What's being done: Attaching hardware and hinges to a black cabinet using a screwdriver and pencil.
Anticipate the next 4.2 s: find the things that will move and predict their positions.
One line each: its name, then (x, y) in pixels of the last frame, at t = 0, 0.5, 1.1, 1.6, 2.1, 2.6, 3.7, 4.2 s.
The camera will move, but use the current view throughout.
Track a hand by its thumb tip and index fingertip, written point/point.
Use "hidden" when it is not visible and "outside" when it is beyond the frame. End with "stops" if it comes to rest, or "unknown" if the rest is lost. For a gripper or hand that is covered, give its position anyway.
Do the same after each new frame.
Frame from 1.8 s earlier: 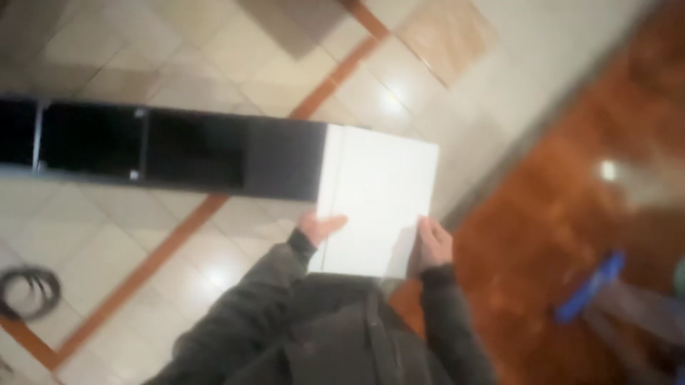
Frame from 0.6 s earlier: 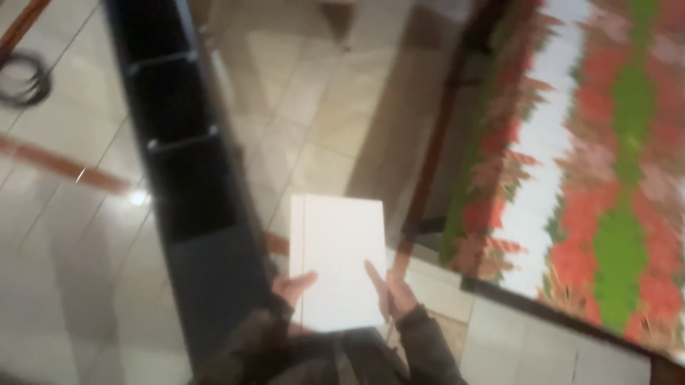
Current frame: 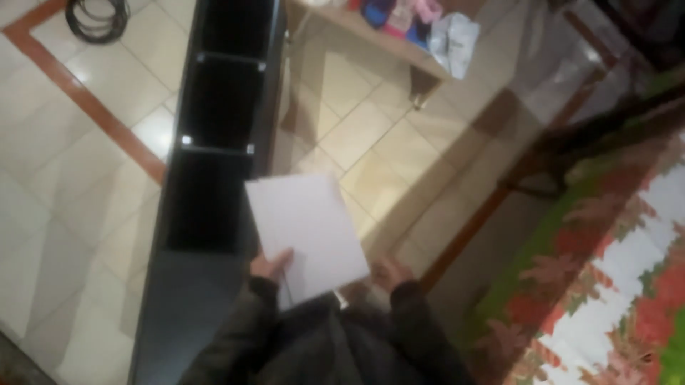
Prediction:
white rectangular panel: (312, 235) (298, 167) (294, 126) (292, 113) (248, 83) (245, 74) (207, 120) (198, 86)
white rectangular panel: (300, 242) (293, 207) (310, 157) (307, 138) (269, 100) (250, 89) (210, 229) (233, 263)
left hand: (287, 250)/(280, 241) (287, 184)/(280, 190) (296, 144)/(294, 152) (288, 127)/(289, 131) (256, 104)/(253, 109) (256, 94)/(251, 93) (228, 190)/(229, 193) (251, 234)/(249, 233)
right hand: (382, 250)/(377, 251) (368, 143)/(367, 147) (318, 106)/(314, 108) (311, 105)/(308, 108) unknown

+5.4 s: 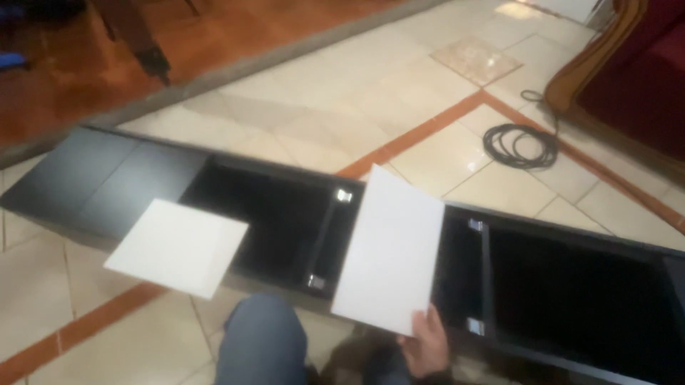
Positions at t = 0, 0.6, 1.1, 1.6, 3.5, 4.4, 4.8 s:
white rectangular panel: (391, 251) (397, 280) (408, 323) (387, 313) (363, 317) (317, 248) (313, 252)
long yellow screwdriver: hidden hidden outside outside hidden outside (502, 355)
left hand: (208, 376)/(235, 362) (254, 349)/(275, 344) (365, 342)/(375, 329) (362, 334)/(361, 323) (342, 334)/(340, 321) (295, 252)/(282, 242) (294, 276)/(270, 261)
right hand: (406, 331)/(412, 311) (438, 345)/(427, 326) outside outside outside (431, 370)/(435, 366) (468, 330)/(476, 325)

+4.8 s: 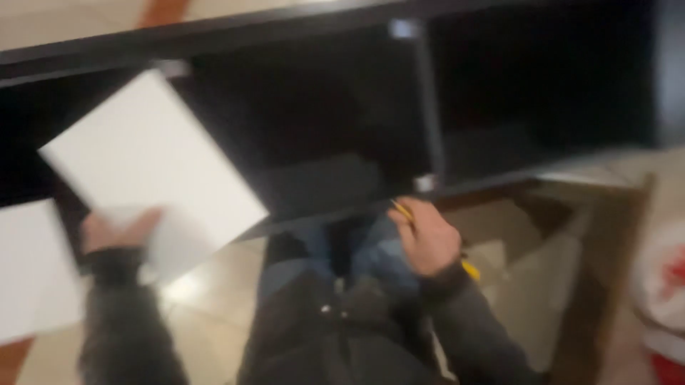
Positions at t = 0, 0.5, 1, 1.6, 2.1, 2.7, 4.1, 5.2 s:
white rectangular panel: (153, 176) (131, 196) (129, 192) (126, 183) stops
long yellow screwdriver: (439, 242) (464, 230) (477, 241) (440, 253) (547, 242) (524, 239) (541, 164) (524, 60)
left hand: (151, 218)/(101, 219) (108, 247)/(110, 239) unknown
right hand: (392, 216)/(399, 203) (418, 190)/(432, 189) (467, 193)/(463, 189) (419, 252)/(416, 236) (579, 261)/(582, 243) (556, 246)/(562, 237) (573, 172)/(546, 119) (572, 83)/(579, 68)

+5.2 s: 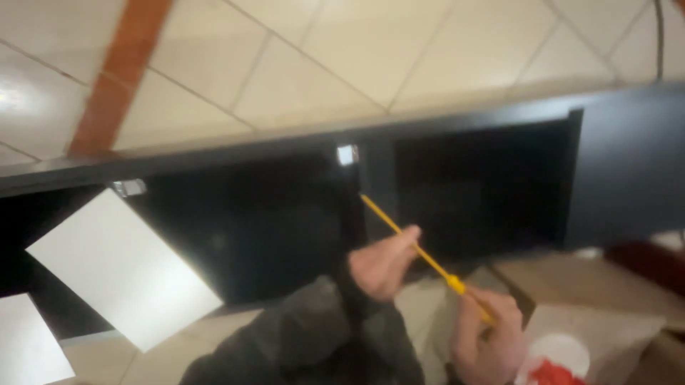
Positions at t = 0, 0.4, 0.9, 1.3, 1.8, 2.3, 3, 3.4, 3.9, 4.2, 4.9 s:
long yellow screwdriver: (441, 269) (475, 262) (443, 222) (441, 214) (430, 175) (432, 168) (429, 170) (428, 172) (544, 207) (534, 244) (491, 238)
silver metal hinge: (347, 155) (353, 160) (366, 155) (366, 155) (366, 155) (366, 155) (366, 155) (366, 155) (369, 159) (366, 159) (357, 157)
left hand: (405, 251)/(402, 231) (359, 176)/(350, 158) (375, 184)/(373, 179) (383, 170)/(391, 168) (385, 165)/(404, 167) (396, 155)/(413, 165) (388, 154)/(405, 164) (382, 155)/(404, 164) (371, 176)/(366, 157) (379, 168)/(379, 147) (361, 168)/(361, 146)
right hand: (467, 305)/(473, 299) (506, 288)/(511, 285) (475, 244)/(486, 239) (464, 227)/(470, 225) (450, 188)/(446, 178) (455, 175)/(456, 168) (433, 188)/(443, 159) (437, 189)/(433, 175) (587, 239)/(580, 236) (606, 267)/(579, 262) (545, 250)/(531, 246)

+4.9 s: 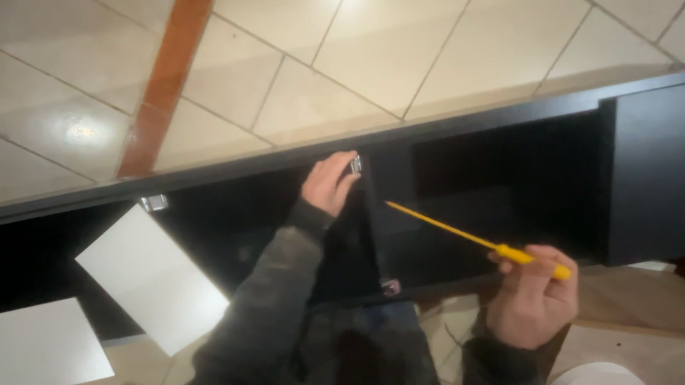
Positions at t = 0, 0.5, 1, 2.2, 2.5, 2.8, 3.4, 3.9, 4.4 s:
long yellow screwdriver: (487, 244) (440, 234) (464, 251) (389, 228) (419, 210) (440, 226) (430, 218) (416, 212) (403, 200)
right hand: (548, 257)/(533, 252) (469, 260)/(485, 245) (491, 280)/(504, 255) (356, 196)/(358, 176) (412, 211)/(417, 201) (433, 219)/(441, 214) (406, 198)/(406, 178) (385, 188)/(380, 181) (376, 179)/(373, 175)

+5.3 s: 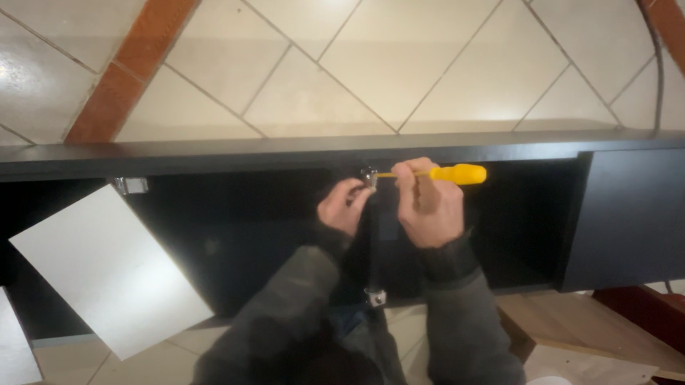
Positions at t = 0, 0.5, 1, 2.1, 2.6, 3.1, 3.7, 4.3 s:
long yellow screwdriver: (430, 174) (435, 191) (472, 240) (481, 359) (398, 375) outside (411, 355) (408, 355)
small metal hinge plate: hidden (373, 192) (399, 239) (466, 347) (420, 284) hidden hidden hidden
left hand: (370, 189)/(360, 181) (370, 198)/(366, 190) (389, 244)/(393, 234) (467, 352)/(469, 344) (426, 292)/(419, 294) (468, 316)/(464, 310) (297, 232)/(292, 229) (325, 189)/(328, 181)
right hand: (401, 170)/(400, 173) (407, 182)/(404, 186) (448, 236)/(437, 234) (460, 363)/(465, 356) (395, 380)/(396, 384) outside/(442, 379) (400, 361)/(401, 359) (397, 363)/(398, 362)

